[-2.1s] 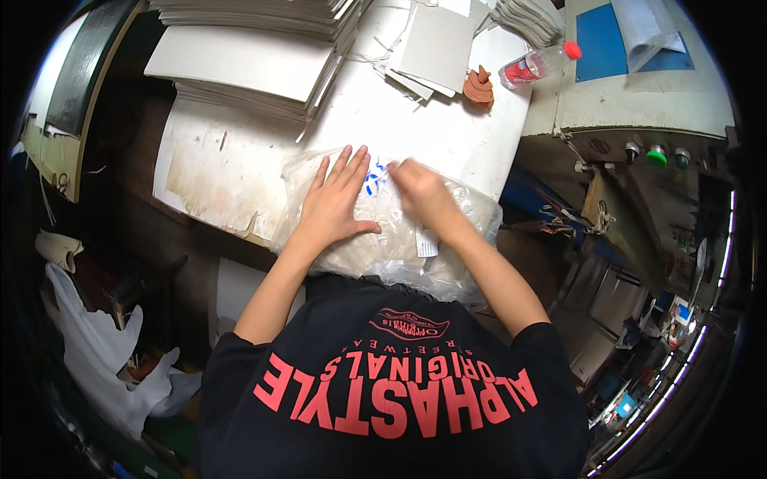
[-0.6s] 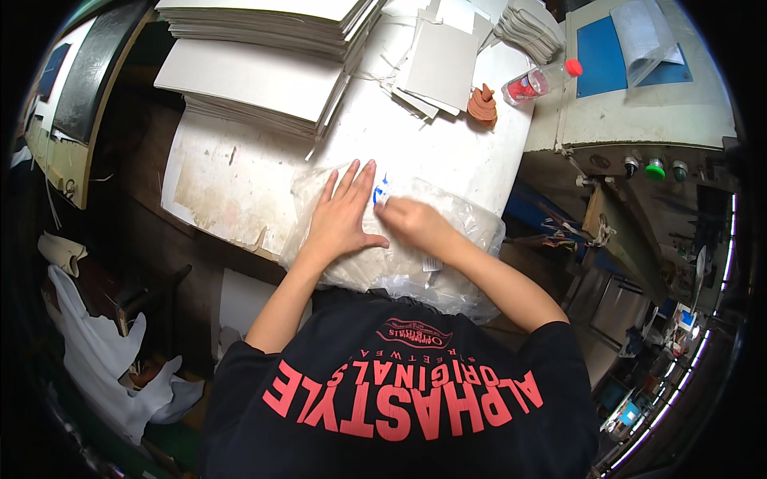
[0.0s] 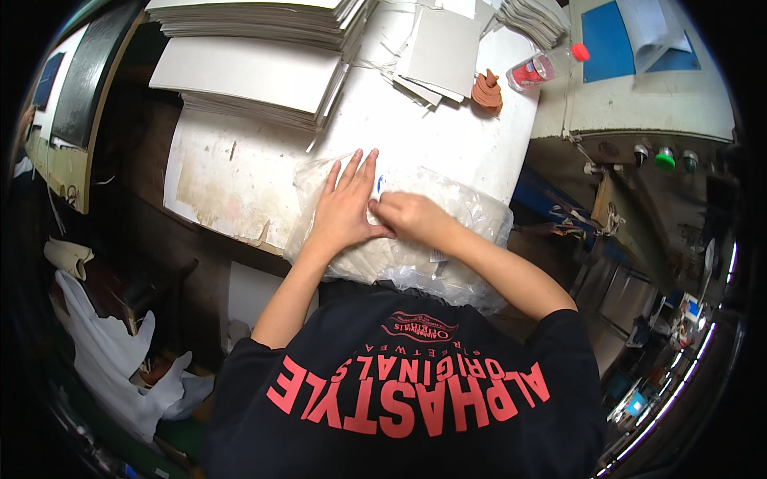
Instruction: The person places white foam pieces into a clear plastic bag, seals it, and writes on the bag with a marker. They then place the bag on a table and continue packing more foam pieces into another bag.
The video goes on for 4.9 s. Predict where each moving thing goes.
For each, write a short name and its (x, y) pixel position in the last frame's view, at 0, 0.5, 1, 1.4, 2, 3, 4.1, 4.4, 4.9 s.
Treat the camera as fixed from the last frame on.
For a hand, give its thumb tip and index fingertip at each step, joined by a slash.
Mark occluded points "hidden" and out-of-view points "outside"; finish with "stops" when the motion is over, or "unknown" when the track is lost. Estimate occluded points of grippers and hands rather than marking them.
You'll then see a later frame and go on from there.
right hand: (388, 206)/(383, 199) (391, 200)/(390, 192) (396, 178)/(393, 173) (433, 205)/(425, 193) (436, 220)/(429, 207) (441, 238)/(434, 226) (436, 228)/(433, 218) (442, 224)/(436, 212) (434, 212)/(429, 199)

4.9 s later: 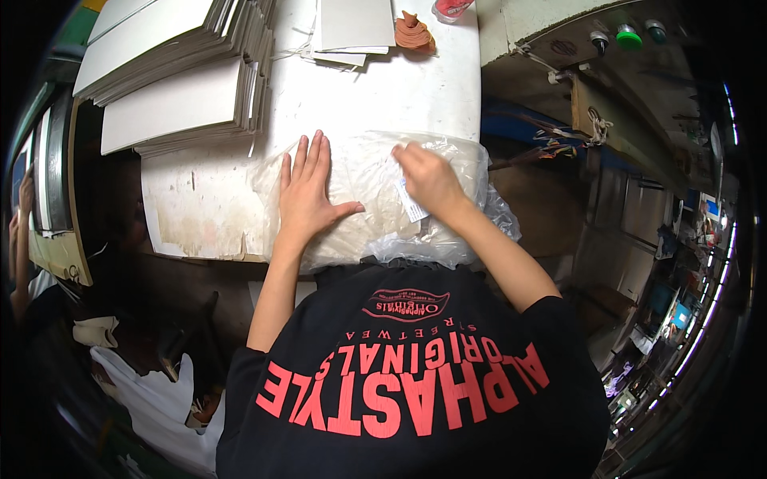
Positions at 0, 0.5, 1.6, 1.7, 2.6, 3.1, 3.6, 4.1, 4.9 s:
folded orange wiping scrap: hidden hidden hidden hidden hidden hidden (422, 164) (460, 117) hidden
right hand: (402, 173)/(392, 161) (404, 170)/(395, 165) (421, 173)/(408, 159) (419, 180)/(406, 167) (419, 195)/(407, 180) (425, 185)/(414, 173) (419, 151)/(409, 150) (467, 95)/(459, 104) (441, 44)/(438, 25)

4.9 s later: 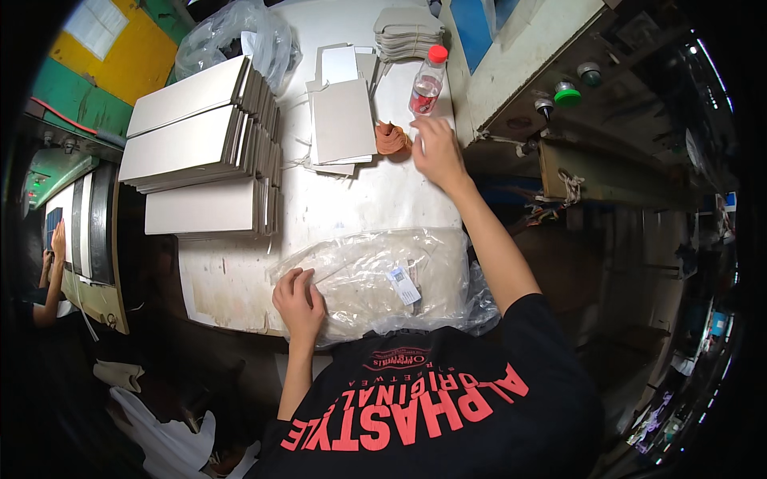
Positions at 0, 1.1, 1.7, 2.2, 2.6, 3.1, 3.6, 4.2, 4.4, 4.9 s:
clear plastic bag with white label: (378, 281) (378, 281) (371, 285) (373, 294) (370, 274) (401, 310) (440, 440) (478, 464) (488, 466) (500, 459)
crumpled clear plastic bag: (479, 305) (479, 305) (479, 305) (477, 330) (501, 333) (458, 450) outside outside outside outside
left hand: (312, 288)/(310, 272) (310, 289)/(307, 275) (290, 297)/(273, 285) (293, 287)/(292, 291) (289, 229)/(291, 231) (339, 295)/(355, 303) (433, 474)/(455, 462) (499, 478)/outside (495, 478)/outside outside
right hand: (420, 139)/(415, 122) (427, 150)/(430, 139) (428, 185)/(429, 175) (437, 335)/(438, 330) (532, 345)/(535, 336) (421, 403)/(465, 387) (418, 460)/(422, 453) outside outside outside

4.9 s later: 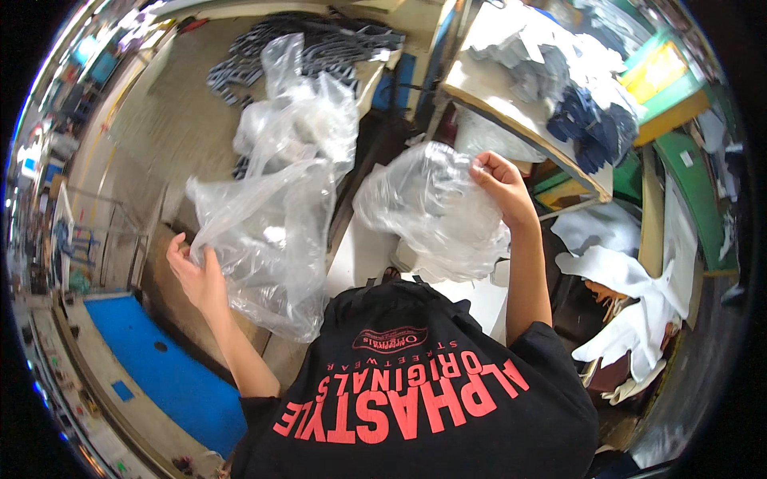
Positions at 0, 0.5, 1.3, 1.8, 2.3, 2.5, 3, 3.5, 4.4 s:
clear plastic bag with white label: (266, 245) (277, 174) (310, 150) (322, 115) (372, 72) (388, 89) (391, 83) (395, 75) (395, 78)
crumpled clear plastic bag: (431, 210) (433, 157) hidden hidden hidden hidden hidden hidden hidden
left hand: (207, 245)/(186, 233) (380, 180)/(352, 145) (246, 150)/(255, 128) (284, 101)/(273, 71) (462, 83)/(469, 57) (473, 96)/(478, 78) (468, 105)/(476, 91) stops
right hand: (468, 169)/(465, 168) (437, 172)/(433, 183) (459, 121)/(474, 105) (459, 132)/(479, 114) (533, 90)/(538, 85) (570, 72)/(579, 71) (584, 79)/(580, 79) (595, 65)/(579, 63) (577, 64)/(577, 62)

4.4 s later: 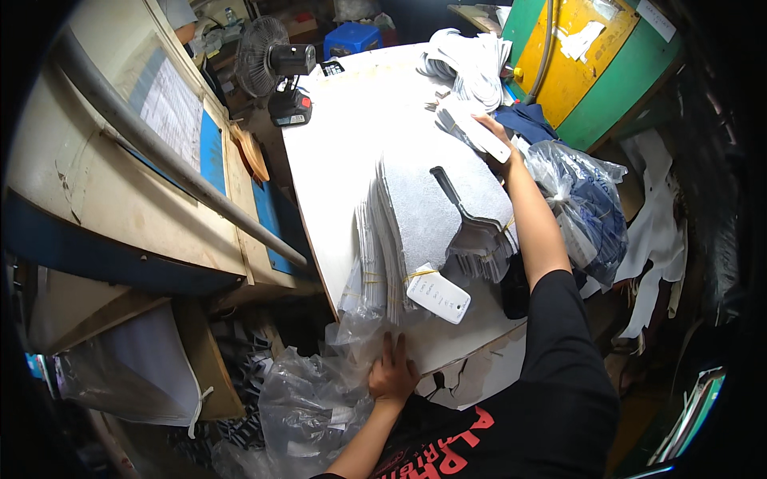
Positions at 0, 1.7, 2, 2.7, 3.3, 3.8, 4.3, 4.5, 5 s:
clear plastic bag with white label: (314, 401) (314, 412) (313, 413) (318, 473) outside outside outside outside outside
rubber-banded bundle of white foam pieces with tag: (471, 127) (514, 105) (545, 118) (389, 382) (315, 431) outside outside outside outside
left hand: (405, 361)/(402, 335) (403, 358)/(399, 334) (400, 347)/(396, 324) (357, 471)/(330, 441) outside outside outside outside outside
right hand: (471, 127)/(465, 117) (561, 111)/(528, 84) (624, 156)/(581, 108) (431, 394)/(390, 388) (336, 452)/(312, 448) outside outside outside outside

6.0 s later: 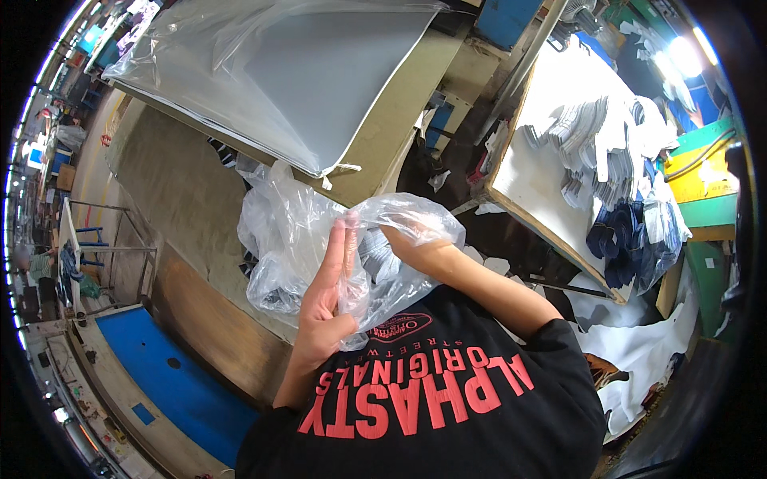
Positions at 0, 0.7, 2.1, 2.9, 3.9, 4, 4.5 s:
clear plastic bag with white label: (389, 263) (414, 259) (462, 143) (466, 145) (449, 155) (452, 154) (458, 153)
rubber-banded bundle of white foam pieces with tag: (379, 255) (410, 250) hidden hidden hidden hidden hidden
small bundle of white foam pieces: hidden hidden hidden hidden (645, 144) (651, 144) (674, 187)
left hand: (354, 321)/(338, 219) (373, 316)/(372, 216) (528, 189)/(529, 188) (529, 191)/(529, 192) (539, 195)/(535, 195) (541, 195)/(536, 194) (543, 196)/(560, 164)
right hand: (385, 233)/(376, 223) (450, 278)/(442, 269) (639, 159)/(636, 157) (615, 145)/(611, 149) (632, 154)/(638, 156) (650, 151)/(660, 155) (679, 203)/(688, 196)

